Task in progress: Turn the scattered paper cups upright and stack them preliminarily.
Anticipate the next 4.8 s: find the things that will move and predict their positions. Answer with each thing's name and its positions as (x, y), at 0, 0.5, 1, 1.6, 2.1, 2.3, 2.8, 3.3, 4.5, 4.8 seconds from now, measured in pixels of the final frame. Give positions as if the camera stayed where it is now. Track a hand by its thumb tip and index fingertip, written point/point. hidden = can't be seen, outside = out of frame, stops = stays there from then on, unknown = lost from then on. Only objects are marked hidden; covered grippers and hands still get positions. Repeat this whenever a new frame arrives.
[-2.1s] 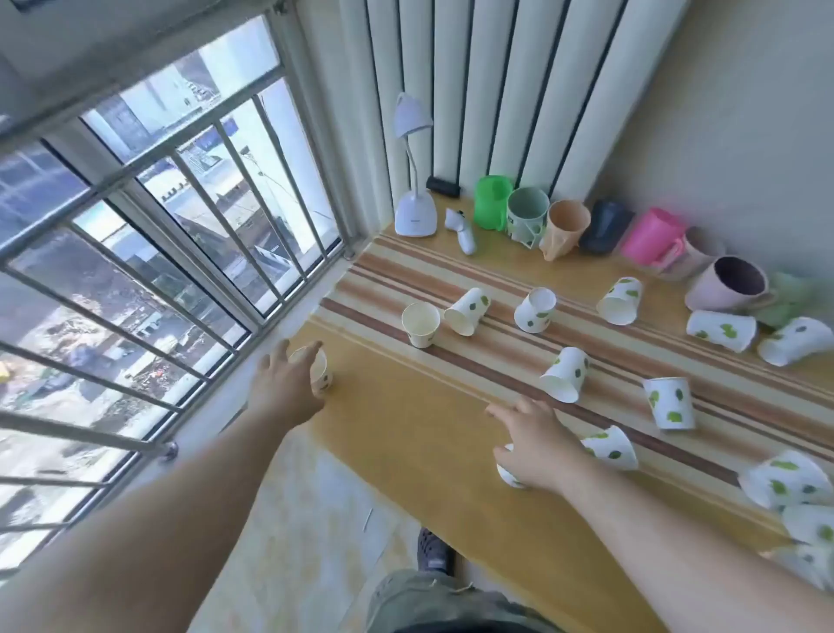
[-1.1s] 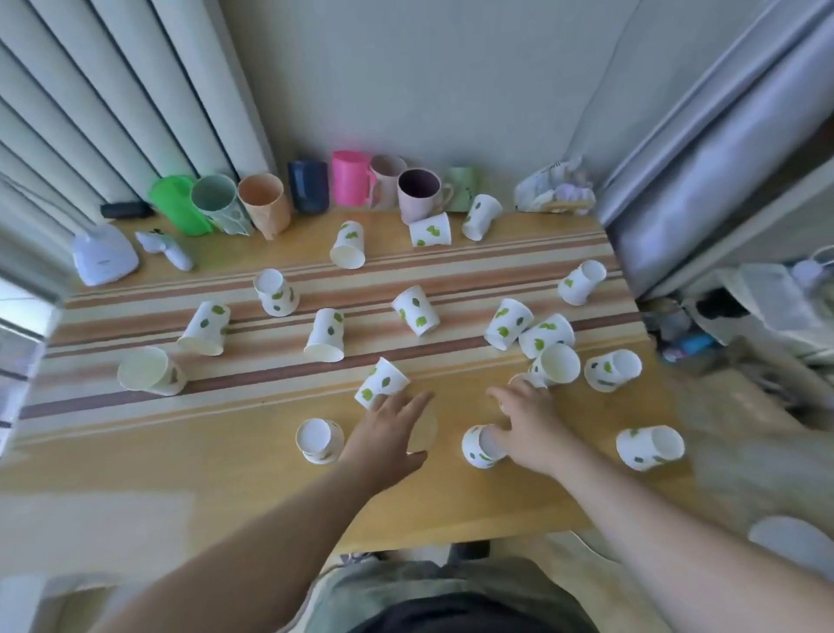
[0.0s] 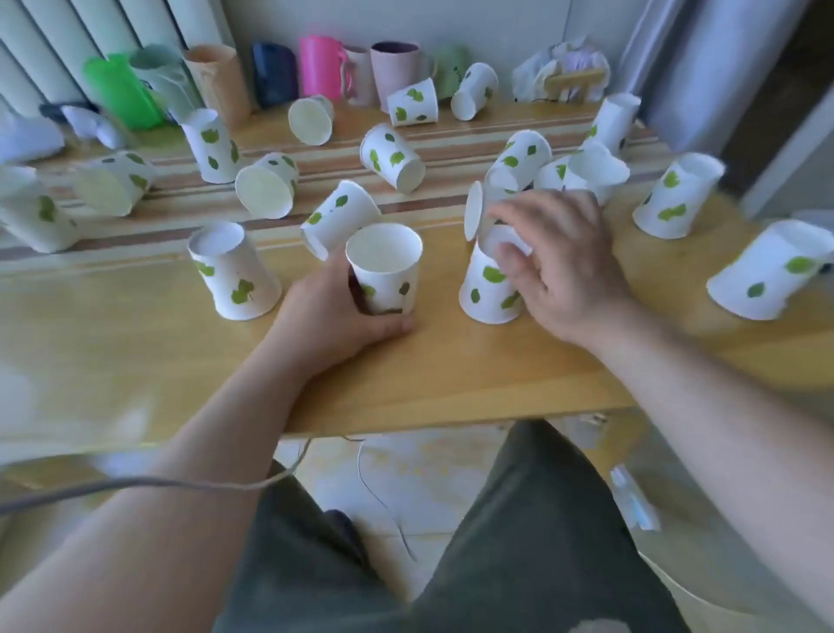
leaf-print paper cup: (384, 269) (378, 268) (382, 241) (372, 249) (372, 249) (372, 249) (387, 250) (426, 245) stops
leaf-print paper cup: (495, 278) (506, 282) (494, 239) (510, 243) (470, 164) (390, 184) (397, 223) (420, 227) stops
leaf-print paper cup: (235, 270) (235, 270) (235, 270) (235, 270) (240, 259) (238, 261) (241, 257) (342, 131) (425, 209) (421, 209)
leaf-print paper cup: (339, 219) (339, 219) (339, 219) (339, 219) (339, 219) (339, 219) (339, 219) (339, 219) (350, 230) (312, 165)
left hand: (413, 325)/(375, 259) (414, 307)/(375, 235) (412, 292)/(380, 234) (273, 258)/(226, 176) (267, 261)/(239, 229) (265, 258)/(237, 230) (273, 261)/(230, 213) (352, 142)/(307, 78) (369, 250)/(344, 209) (345, 172)/(336, 169)
right hand: (493, 240)/(492, 218) (512, 295)/(520, 247) (495, 283)/(488, 211) (477, 275)/(515, 200) (447, 169)/(482, 121) (369, 211)/(393, 137) (386, 268)/(404, 193) (412, 270)/(428, 201) (410, 264)/(429, 213) (411, 266)/(426, 213)

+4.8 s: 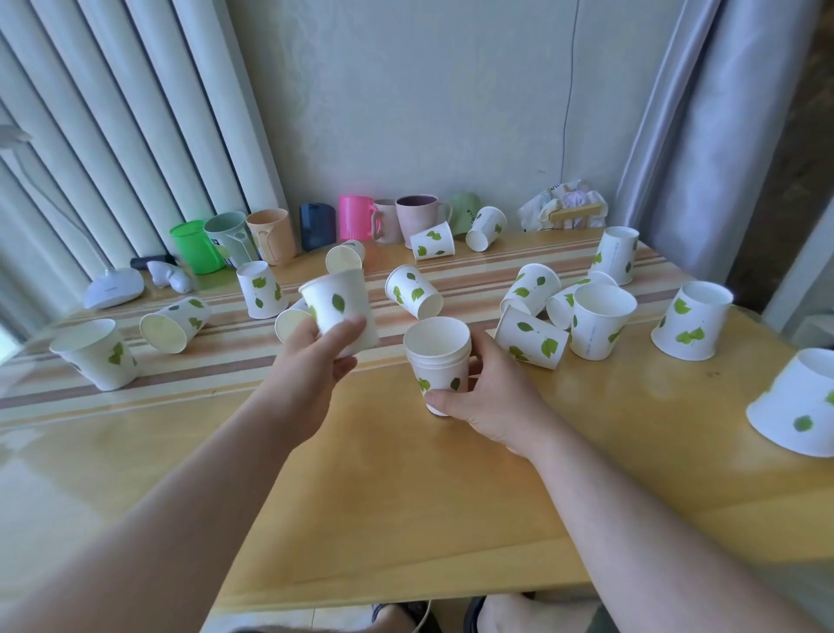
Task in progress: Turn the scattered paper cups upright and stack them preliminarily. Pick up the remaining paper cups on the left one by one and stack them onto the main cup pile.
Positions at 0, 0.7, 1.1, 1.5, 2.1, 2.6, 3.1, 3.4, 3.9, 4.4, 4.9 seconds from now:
leaf-print paper cup: (440, 384) (443, 386) (425, 386) (358, 337) (368, 328) (381, 324) (379, 319) (376, 320) (373, 330) stops
leaf-print paper cup: (339, 312) (432, 310) (430, 341) (365, 303) (371, 306) hidden hidden hidden hidden hidden hidden
leaf-print paper cup: (292, 322) (292, 322) (292, 322) (292, 322) (320, 225) (374, 293) (376, 301) (375, 299) (370, 300) hidden hidden
leaf-print paper cup: (345, 257) (345, 257) (345, 257) (345, 257) (345, 257) (345, 257) (351, 249) (347, 249) (329, 241) (363, 282) (368, 296)
left hand: (365, 324)/(359, 314) (448, 348)/(434, 324) (440, 392)/(432, 350) (318, 312)/(279, 284) (313, 232)/(297, 214) (317, 232)/(323, 227) (372, 251)/(336, 235) (360, 263)/(322, 247) (317, 248)/(293, 235) (353, 294)/(330, 247) (295, 284)/(222, 258)
right hand: (429, 400)/(443, 349) (427, 400)/(443, 349) (414, 398)/(437, 338) (355, 358)/(373, 306) (363, 352)/(382, 313) (373, 346)/(391, 316) (367, 349)/(389, 317) stops

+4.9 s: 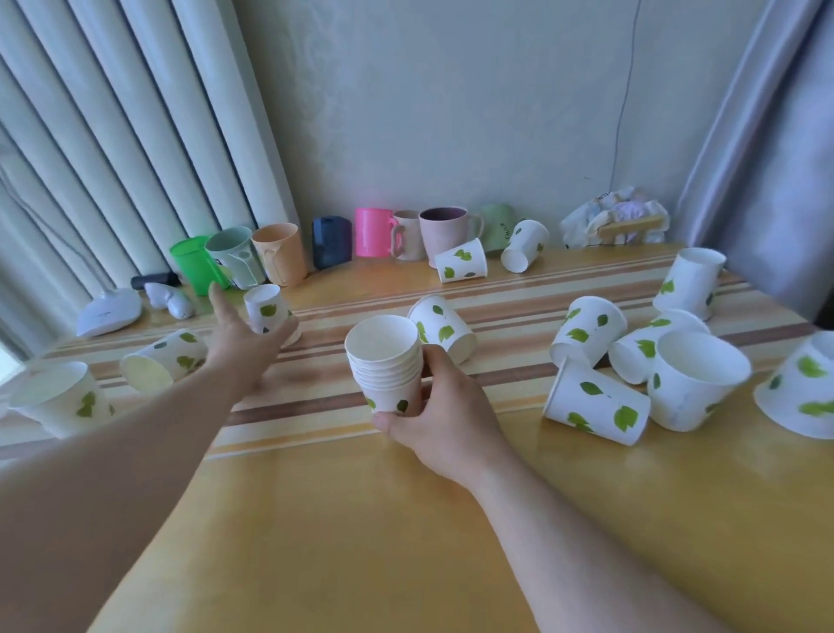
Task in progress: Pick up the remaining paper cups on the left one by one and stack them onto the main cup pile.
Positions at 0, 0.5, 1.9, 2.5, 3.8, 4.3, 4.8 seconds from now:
leaf-print paper cup: (392, 397) (390, 399) (307, 458) (244, 405) (238, 401) stops
leaf-print paper cup: (270, 313) (326, 314) (298, 381) (237, 344) hidden hidden hidden
leaf-print paper cup: (163, 362) (163, 362) (163, 362) (176, 352) (226, 338) (224, 340) hidden
leaf-print paper cup: (63, 399) (63, 399) (63, 399) (63, 399) hidden (96, 391) (189, 271)
left hand: (298, 318)/(214, 287) (335, 293)/(307, 282) (200, 386)/(211, 364) (217, 350)/(203, 362) (56, 342)/(14, 313) (127, 393)/(71, 382) (204, 285)/(184, 271)
right hand: (376, 418)/(405, 371) (373, 417)/(402, 369) (287, 481)/(304, 401) (219, 421)/(250, 373) stops

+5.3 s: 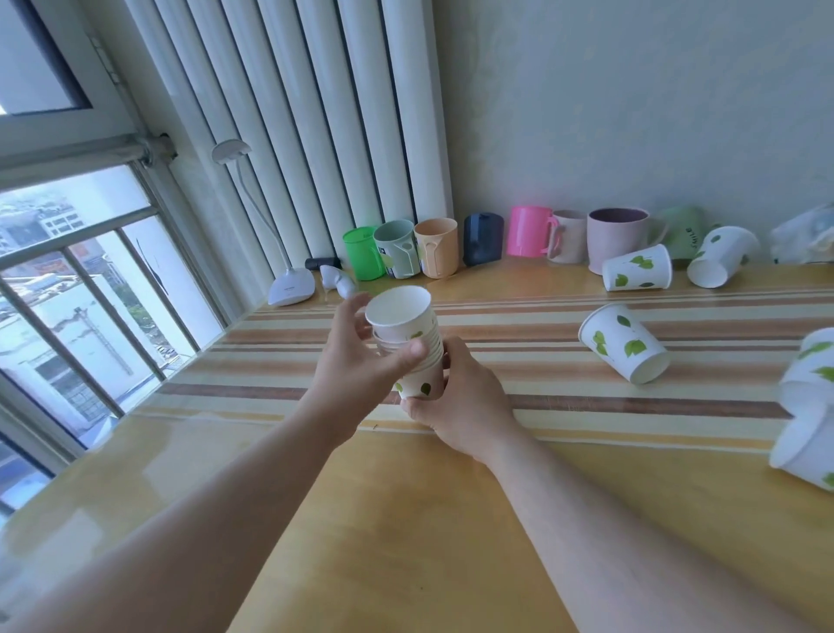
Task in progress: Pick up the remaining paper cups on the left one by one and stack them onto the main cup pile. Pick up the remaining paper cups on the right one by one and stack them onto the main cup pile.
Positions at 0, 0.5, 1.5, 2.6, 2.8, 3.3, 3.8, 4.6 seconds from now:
leaf-print paper cup: (420, 384) (447, 379) (499, 434) (754, 552) (749, 551) (746, 552) (747, 552) (742, 543)
leaf-print paper cup: (403, 321) (439, 313) (517, 359) hidden hidden hidden hidden hidden
leaf-print paper cup: (624, 343) (624, 343) (590, 273) (813, 449) (822, 441) (806, 440) (807, 438) hidden
leaf-print paper cup: hidden hidden outside outside outside outside outside (772, 400)
left hand: (432, 342)/(380, 299) (473, 374)/(449, 362) (526, 451)/(503, 417) (819, 616)/(764, 528) (796, 610)/(751, 528) (801, 616)/(745, 537) (797, 613)/(748, 529) (791, 601)/(753, 517)
right hand: (404, 398)/(427, 358) (474, 402)/(447, 351) (552, 315)/(588, 255) outside unknown

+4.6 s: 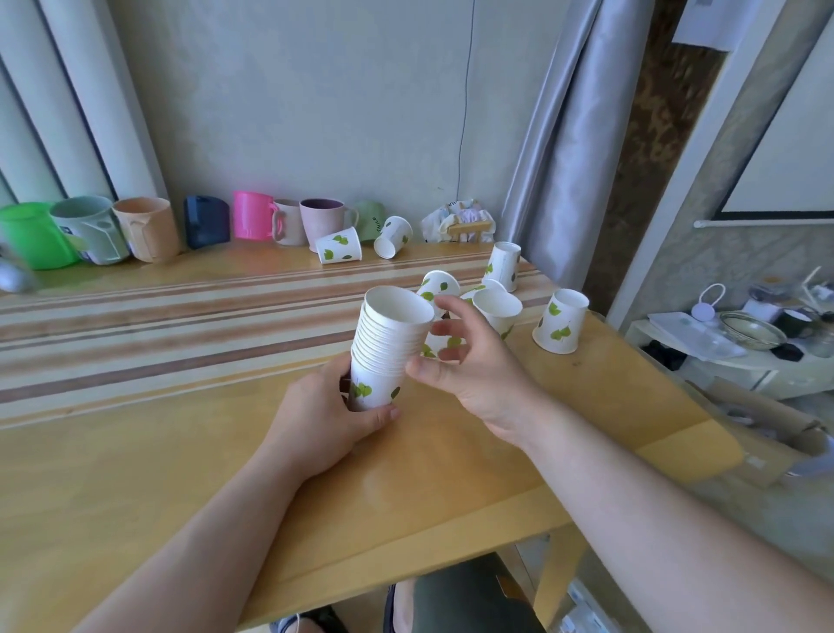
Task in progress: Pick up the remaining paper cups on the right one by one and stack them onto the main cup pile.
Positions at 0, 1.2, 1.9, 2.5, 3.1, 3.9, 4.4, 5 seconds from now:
leaf-print paper cup: (373, 392) (368, 384) (367, 381) (352, 374) stops
leaf-print paper cup: (560, 321) (577, 329) (417, 285) (375, 296) hidden hidden hidden hidden
leaf-print paper cup: (440, 342) (440, 342) (429, 339) (421, 337) (432, 259) (385, 294) (383, 294) hidden
leaf-print paper cup: (495, 315) (495, 315) (495, 315) (495, 315) (495, 315) (495, 315) (497, 318) (400, 258)
left hand: (394, 412)/(378, 375) (388, 399)/(367, 360) (389, 397)/(368, 355) (376, 386)/(354, 350) stops
right hand: (406, 367)/(426, 303) (562, 348)/(576, 318) (383, 327)/(389, 295) (416, 362)/(436, 328) (401, 272)/(413, 254) (436, 303)/(474, 251) (472, 327)/(506, 305) (381, 267)/(413, 234)

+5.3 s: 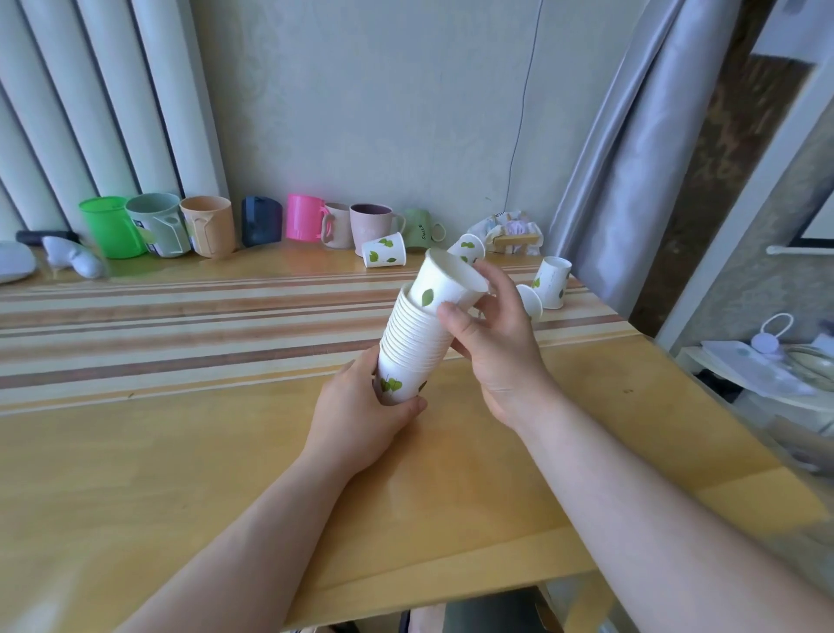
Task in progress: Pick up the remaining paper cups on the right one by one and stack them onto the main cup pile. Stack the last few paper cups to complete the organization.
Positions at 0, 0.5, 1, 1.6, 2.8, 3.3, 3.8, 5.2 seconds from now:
leaf-print paper cup: (397, 385) (397, 382) (399, 386) (398, 384) (344, 318) (339, 311) stops
leaf-print paper cup: (525, 303) (525, 303) (506, 274) (541, 172) (362, 235) hidden hidden hidden
leaf-print paper cup: (480, 308) (480, 308) (480, 308) (480, 308) (416, 299) (428, 220) (390, 225) (378, 240)
leaf-print paper cup: (467, 248) (467, 248) (467, 248) (467, 248) (467, 248) (467, 248) (467, 248) (363, 186)
left hand: (421, 399)/(400, 358) (422, 396)/(399, 361) (421, 398)/(402, 367) (421, 402)/(401, 369) (367, 334)/(347, 309) (350, 325)/(342, 300) (352, 324)/(343, 292) (353, 323)/(344, 291)
right hand: (437, 310)/(465, 265) (515, 308)/(544, 297) (483, 288)/(509, 293) (494, 214)/(493, 212) (407, 274)/(441, 265) (427, 210)/(423, 216) (381, 237)/(392, 217) (419, 202)/(425, 191)

